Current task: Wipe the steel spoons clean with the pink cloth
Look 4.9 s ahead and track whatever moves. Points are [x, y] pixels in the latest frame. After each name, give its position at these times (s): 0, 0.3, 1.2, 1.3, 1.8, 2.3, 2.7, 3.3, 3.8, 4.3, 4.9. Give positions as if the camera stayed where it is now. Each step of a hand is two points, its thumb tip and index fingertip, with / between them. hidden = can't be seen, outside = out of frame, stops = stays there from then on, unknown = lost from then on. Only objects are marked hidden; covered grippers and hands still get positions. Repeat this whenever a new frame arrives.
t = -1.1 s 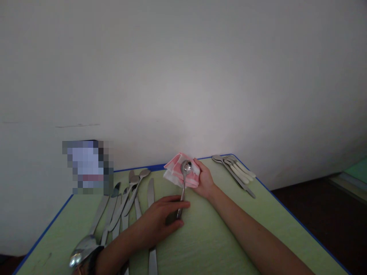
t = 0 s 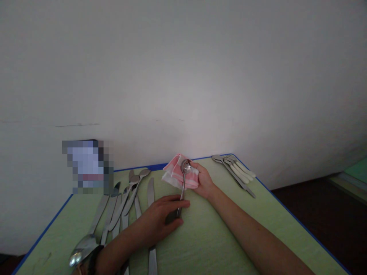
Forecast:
right hand: [188, 163]/[184, 162] [186, 166]/[184, 163] [182, 169]/[182, 166] [182, 169]/[182, 166] [181, 169]/[181, 166] [180, 170]/[180, 167] [180, 170]/[180, 165] [181, 169]/[180, 160] [183, 164]/[181, 161] stops

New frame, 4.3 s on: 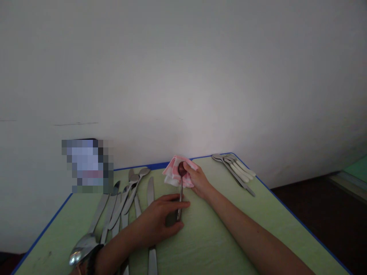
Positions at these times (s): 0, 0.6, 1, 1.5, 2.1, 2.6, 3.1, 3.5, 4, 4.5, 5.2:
left hand: [179, 224]/[190, 203] [179, 224]/[190, 203] [179, 223]/[190, 203] [179, 223]/[190, 203] [179, 222]/[190, 203] [177, 220]/[190, 202] [177, 221]/[190, 203] [177, 220]/[190, 203] [175, 219]/[191, 203] [174, 213]/[189, 201] [174, 213]/[189, 201]
right hand: [182, 163]/[179, 161] [182, 163]/[179, 159] [182, 163]/[179, 159] [184, 161]/[179, 159] [179, 170]/[178, 166] [180, 171]/[179, 166] [183, 168]/[183, 158] [180, 167]/[179, 168] [182, 168]/[181, 168] [184, 167]/[185, 161] [186, 161]/[186, 166]

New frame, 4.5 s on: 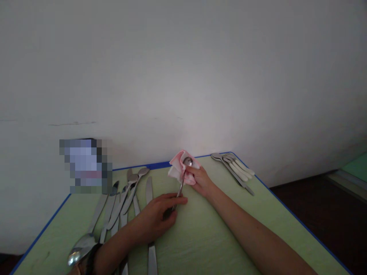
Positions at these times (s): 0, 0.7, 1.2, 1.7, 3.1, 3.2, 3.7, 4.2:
small steel spoon: [182, 184] [181, 184] [182, 184] [181, 185] [175, 184] [176, 185] [175, 181] [178, 181]
left hand: [174, 213]/[188, 200] [174, 212]/[188, 200] [174, 211]/[188, 199] [173, 214]/[187, 200] [170, 186]/[177, 181] [173, 187]/[178, 187] [176, 193]/[172, 203] [177, 194]/[180, 198]

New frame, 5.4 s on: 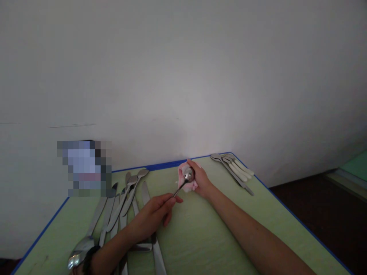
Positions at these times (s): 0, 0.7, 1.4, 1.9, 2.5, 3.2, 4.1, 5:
small steel spoon: [182, 186] [173, 179] [174, 183] [175, 185] [177, 186] [177, 187] [176, 181] [178, 179]
pink and white cloth: [186, 177] [177, 172] [181, 175] [183, 176] [187, 176] [185, 175] [186, 172] [187, 168]
right hand: [187, 158]/[184, 165] [185, 164]/[179, 167] [182, 170]/[178, 170] [184, 168]/[178, 172] [188, 165]/[183, 167] [184, 165]/[181, 172] [195, 155]/[184, 162] [192, 155]/[184, 157]

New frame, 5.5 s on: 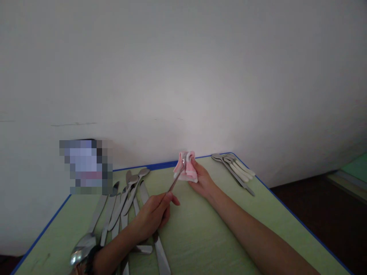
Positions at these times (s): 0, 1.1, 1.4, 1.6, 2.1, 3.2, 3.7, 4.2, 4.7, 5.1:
pink and white cloth: [186, 167] [184, 172] [184, 172] [182, 173] stops
left hand: [172, 192]/[178, 205] [176, 196]/[164, 219] [176, 197]/[164, 220] [176, 197]/[166, 219] [176, 198]/[167, 218] [177, 198]/[175, 211] [175, 196]/[176, 206] [175, 193]/[172, 203] [173, 191]/[173, 201] [173, 192]/[174, 200]
right hand: [191, 157]/[183, 157] [190, 156]/[180, 160] [186, 160]/[178, 165] [184, 162]/[178, 168] [181, 163]/[177, 171] [181, 163]/[177, 171] [179, 166]/[175, 173] unknown

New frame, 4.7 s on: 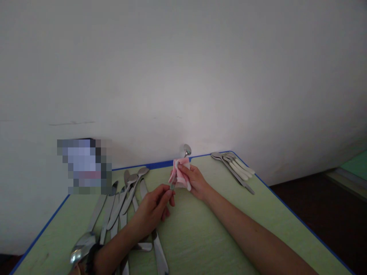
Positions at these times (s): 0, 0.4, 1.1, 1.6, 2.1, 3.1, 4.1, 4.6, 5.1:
pink and white cloth: [181, 173] [180, 174] [179, 174] [179, 175] [177, 178] [176, 181] [178, 176] [176, 180] [182, 172]
right hand: [178, 164]/[176, 170] [178, 164]/[176, 170] [175, 169]/[173, 173] [173, 171]/[173, 173] [172, 176]/[169, 178] [169, 181]/[171, 180] [176, 167]/[176, 175] [170, 175]/[171, 180] [182, 164]/[177, 166]

